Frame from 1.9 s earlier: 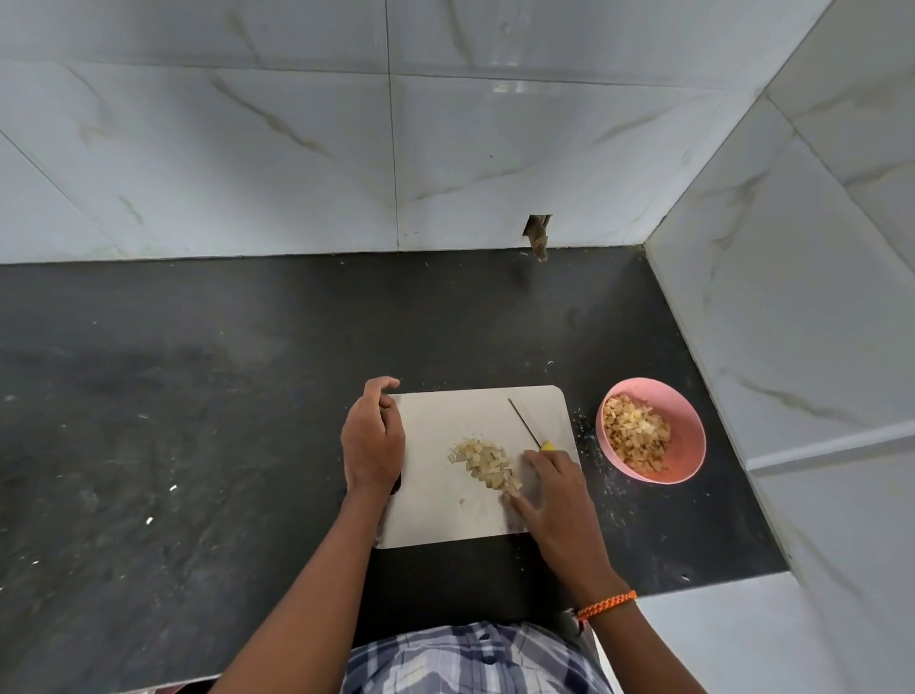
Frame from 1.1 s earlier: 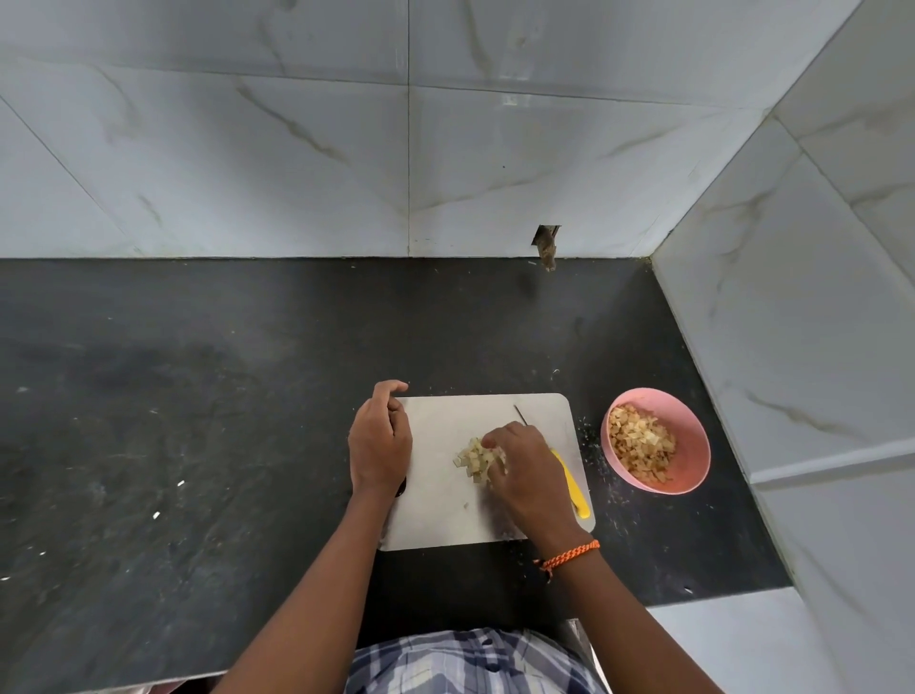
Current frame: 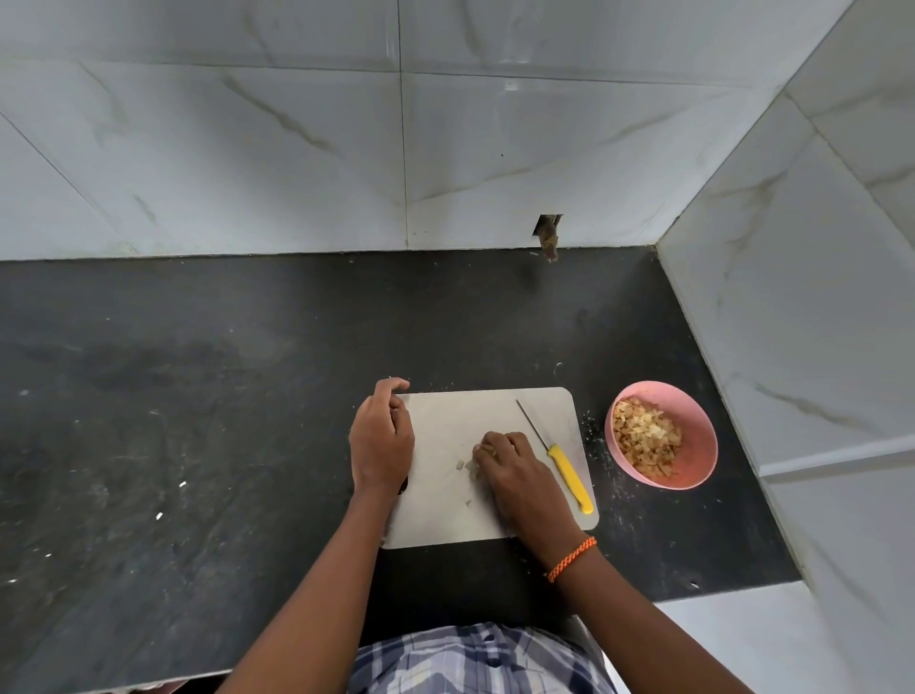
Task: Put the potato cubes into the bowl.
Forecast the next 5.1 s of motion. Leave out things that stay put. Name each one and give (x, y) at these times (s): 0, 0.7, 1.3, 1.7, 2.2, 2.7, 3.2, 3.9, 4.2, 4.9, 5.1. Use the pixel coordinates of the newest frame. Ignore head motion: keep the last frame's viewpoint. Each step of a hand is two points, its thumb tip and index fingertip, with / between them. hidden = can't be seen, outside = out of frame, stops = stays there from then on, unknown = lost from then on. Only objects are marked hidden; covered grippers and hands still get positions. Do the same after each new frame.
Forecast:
chopped potato cubes: (485, 456) (505, 443) (497, 465) (497, 465) (497, 465) (498, 467) (500, 469) (493, 460) (484, 452) (487, 463) (530, 439)
right hand: (494, 477)/(482, 455) (495, 446)/(490, 440) (638, 433)/(651, 415) (600, 413)/(600, 405) (516, 450)/(503, 446) (466, 455)/(459, 437) (517, 475)/(511, 452) (499, 471)/(493, 436) (499, 487)/(470, 446) (496, 451)/(489, 447) (517, 440)/(512, 433)

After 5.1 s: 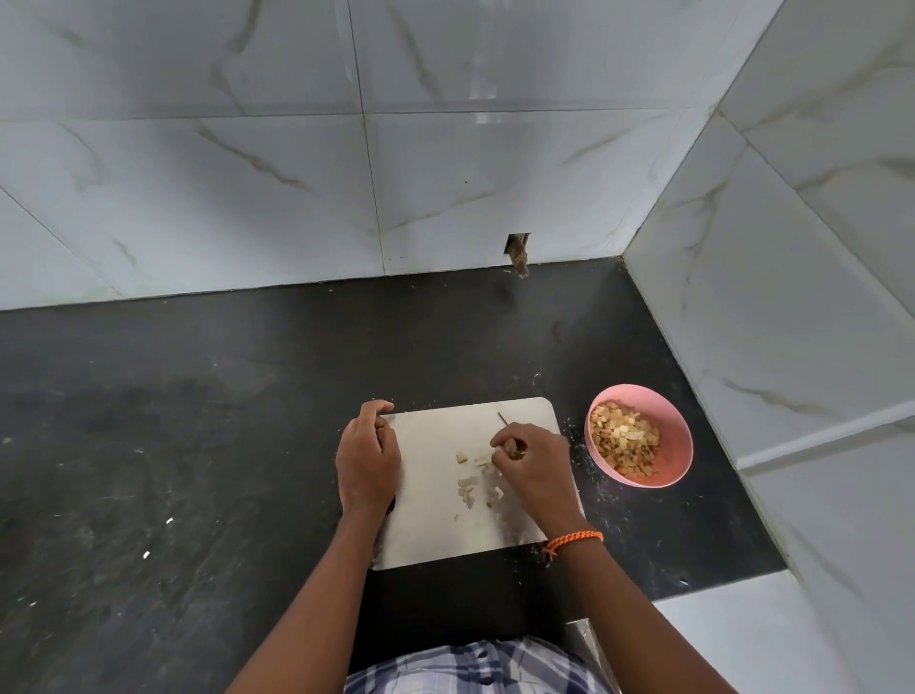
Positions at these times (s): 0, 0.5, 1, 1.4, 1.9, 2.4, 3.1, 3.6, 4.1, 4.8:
chopped potato cubes: (512, 449) (477, 482) (477, 482) (477, 482) (486, 483) (494, 484) stops
right hand: (500, 450)/(494, 445) (633, 427)/(635, 409) (513, 446)/(495, 440) (497, 455)/(481, 445) (442, 492)/(434, 459) (507, 536)/(480, 487) (492, 475)/(483, 470) (626, 427)/(634, 412) (527, 458)/(510, 440) (513, 481)/(504, 445)

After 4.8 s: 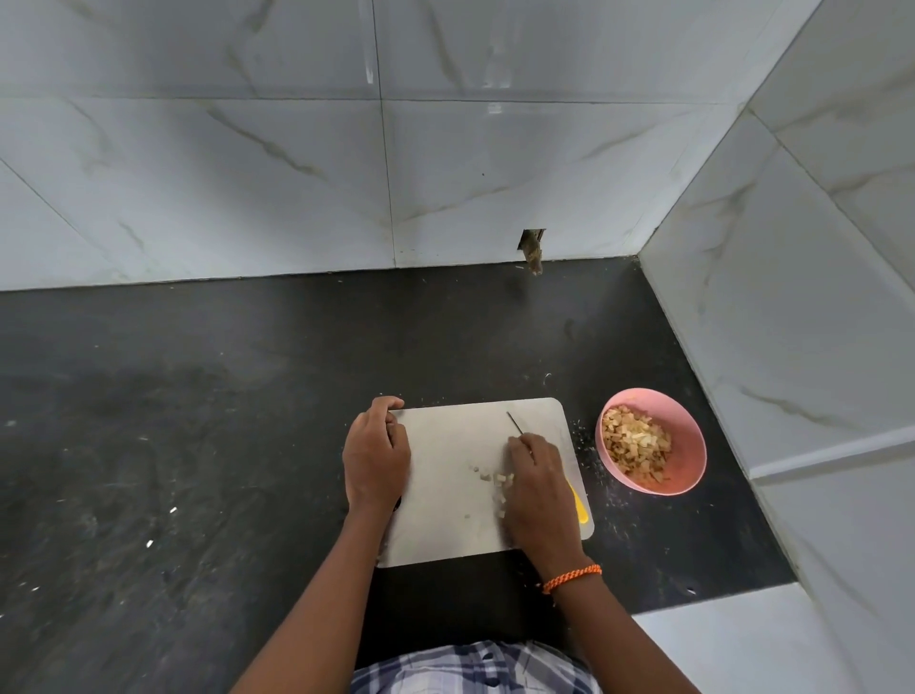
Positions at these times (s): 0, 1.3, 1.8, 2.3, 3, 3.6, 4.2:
right hand: (520, 482)/(512, 445) (517, 513)/(513, 471) (523, 503)/(507, 479) (505, 531)/(490, 493) (501, 481)/(493, 481) (622, 447)/(631, 422) (530, 476)/(517, 468)

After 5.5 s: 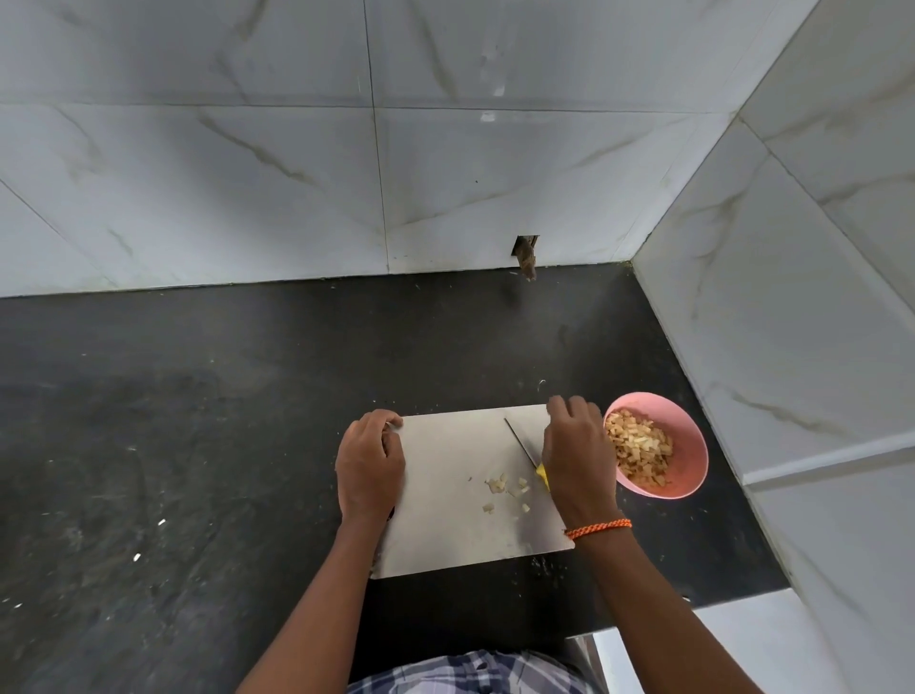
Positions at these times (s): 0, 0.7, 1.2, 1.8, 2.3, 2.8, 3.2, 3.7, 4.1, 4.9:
pink bowl: (655, 445) (655, 445) (610, 441) (601, 440) (601, 440) (623, 435) (634, 433) stops
right hand: (550, 435)/(555, 414) (613, 452)/(616, 443) (560, 458)/(572, 415) (613, 421)/(610, 393) (605, 405)/(602, 400) (572, 437)/(585, 428) (510, 491)/(499, 466) (496, 526)/(487, 502) (528, 558)/(512, 509) (514, 481)/(512, 485)

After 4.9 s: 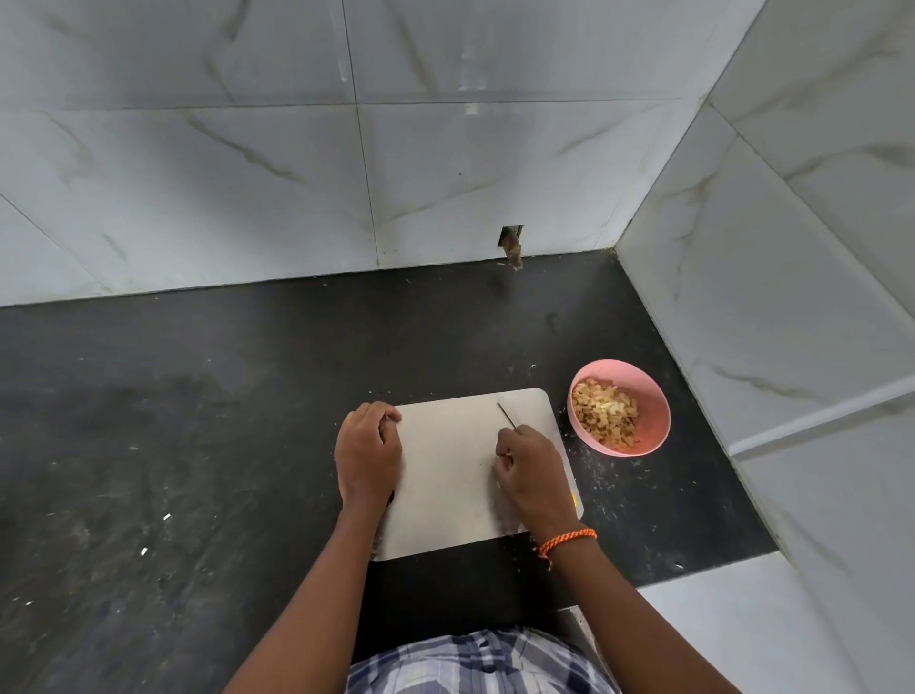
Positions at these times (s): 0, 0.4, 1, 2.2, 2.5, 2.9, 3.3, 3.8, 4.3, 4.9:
chopped potato cubes: hidden (619, 408) (599, 387) stops
right hand: (509, 460)/(507, 463) (606, 396)/(612, 386) (525, 451)/(517, 436) (501, 481)/(492, 462) (518, 450)/(516, 448) (619, 401)/(615, 395) (575, 423)/(578, 413) (566, 461)/(573, 427) (562, 461)/(565, 435) (627, 408)/(630, 401)

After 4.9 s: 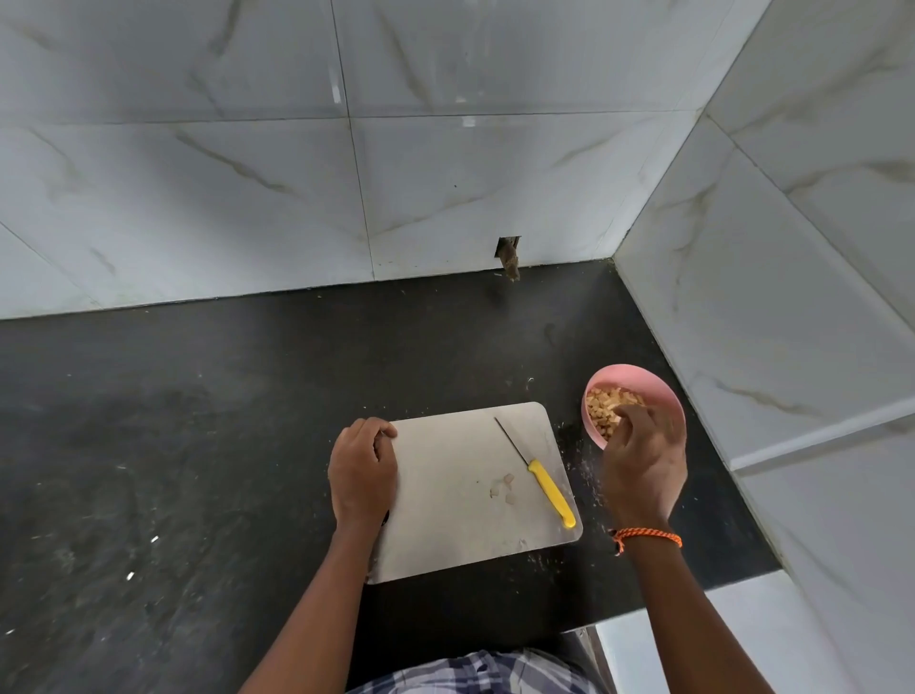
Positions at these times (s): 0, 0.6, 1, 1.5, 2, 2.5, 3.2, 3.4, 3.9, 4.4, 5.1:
right hand: (627, 425)/(629, 417) (544, 470)/(542, 453) (512, 548)/(490, 503) (514, 526)/(501, 502) (521, 528)/(506, 504) (519, 503)/(512, 498) (610, 432)/(617, 421) (616, 437)/(617, 421) (522, 506)/(525, 501) (524, 511)/(525, 515) (516, 513)/(518, 518)

